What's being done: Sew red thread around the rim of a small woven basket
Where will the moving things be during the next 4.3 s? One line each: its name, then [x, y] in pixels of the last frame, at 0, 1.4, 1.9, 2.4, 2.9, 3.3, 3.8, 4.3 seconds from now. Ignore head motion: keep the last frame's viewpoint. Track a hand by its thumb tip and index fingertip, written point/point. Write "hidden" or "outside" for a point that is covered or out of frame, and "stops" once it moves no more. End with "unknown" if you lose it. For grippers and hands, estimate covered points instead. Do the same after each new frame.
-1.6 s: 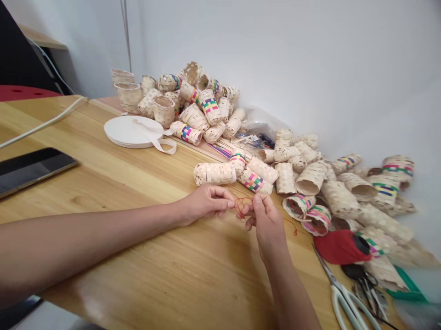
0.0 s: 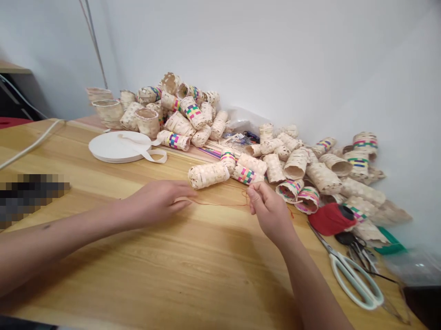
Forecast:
red thread: [224, 204] [240, 195] [241, 195] [247, 192] [245, 194] stops
left hand: [196, 205]/[201, 201] [242, 191]/[234, 198] [240, 195]/[241, 199] [242, 191]/[236, 195] [244, 193]/[239, 198] [246, 190]/[240, 196] [243, 189]/[239, 193] [242, 189]/[236, 194]
right hand: [250, 188]/[250, 199] [244, 194]/[244, 195] [247, 194]/[245, 197] [254, 186]/[254, 188] [249, 188]/[249, 194] [249, 187]/[249, 194] [253, 185]/[246, 177] [247, 191]/[247, 199]

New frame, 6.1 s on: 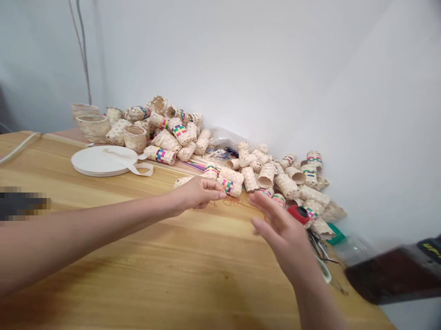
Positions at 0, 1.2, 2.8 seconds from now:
white-handled scissors: [324, 271] [324, 271] [189, 254]
red thread: [231, 201] [197, 201] [189, 199]
left hand: [233, 196]/[223, 200] [141, 175]/[134, 179] [146, 197]/[146, 208]
right hand: [250, 224]/[248, 204] [286, 229]/[282, 231] [152, 248]/[146, 243]

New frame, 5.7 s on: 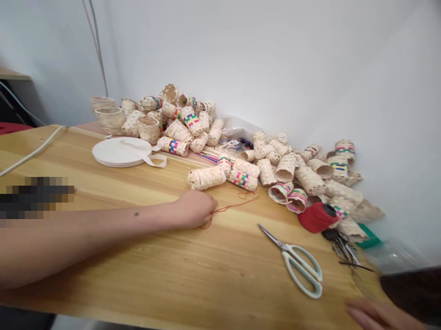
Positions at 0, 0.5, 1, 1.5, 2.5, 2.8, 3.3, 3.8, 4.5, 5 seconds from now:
red thread: [231, 205] [221, 205] [222, 203] [221, 195] [227, 190] [212, 199] [213, 202] [217, 204] [227, 202] [231, 198]
left hand: [210, 214]/[206, 215] [197, 212]/[195, 215] [195, 196]/[188, 199] [190, 186]/[188, 188] [180, 190]/[176, 195] [195, 207]/[191, 215] [191, 208]/[191, 211] [190, 211]/[191, 215] [198, 214]/[196, 220] [200, 206]/[200, 206]

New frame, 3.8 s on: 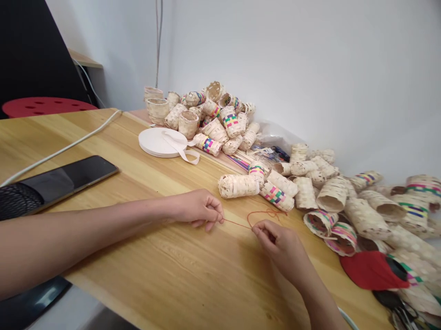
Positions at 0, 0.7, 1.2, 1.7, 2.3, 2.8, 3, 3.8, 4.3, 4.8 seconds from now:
red thread: [249, 220] [265, 224] [269, 220] [267, 222] [270, 221] [270, 221] [270, 221] [275, 222] [273, 221] [253, 218]
left hand: [221, 222]/[220, 225] [229, 228]/[225, 234] [234, 220]/[232, 219] [238, 225]/[231, 226] [237, 221]/[231, 223] [238, 221]/[231, 224] [239, 227]/[233, 224] [235, 206]/[233, 206] [238, 224]/[236, 219] [228, 196]/[217, 203]
right hand: [254, 227]/[256, 238] [235, 233]/[231, 208] [242, 223]/[239, 232] [235, 228]/[233, 237] [239, 224]/[235, 230] [237, 225]/[235, 231] [237, 224]/[235, 232] [247, 215]/[245, 224] [239, 221]/[236, 229] [271, 231]/[263, 218]

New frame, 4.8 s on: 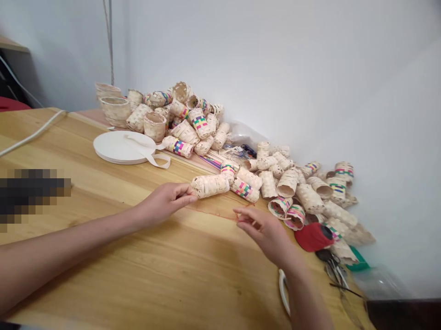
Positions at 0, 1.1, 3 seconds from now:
red thread: [217, 214] [248, 224] [261, 210]
left hand: [198, 198]/[188, 205] [189, 203]/[179, 204] [211, 233]/[214, 226]
right hand: [238, 222]/[231, 212] [306, 244]/[299, 249] [294, 250]/[287, 243]

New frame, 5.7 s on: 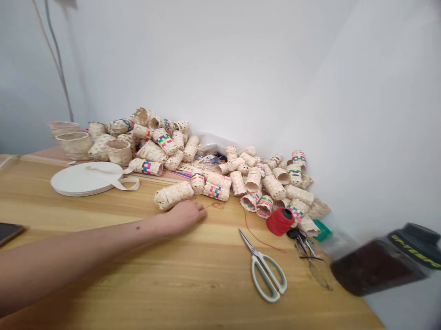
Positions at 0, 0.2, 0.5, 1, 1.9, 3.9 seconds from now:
small plain woven basket: [174, 194] [171, 195] [177, 194] [164, 194] [140, 190] [140, 224]
red thread: [216, 205] [205, 219] [197, 216] [189, 208] [202, 211] [216, 251]
left hand: [199, 219]/[201, 221] [184, 212]/[196, 198] [180, 205]/[186, 184] [170, 205]/[176, 181] [154, 185]/[154, 187] [234, 237]/[235, 246]

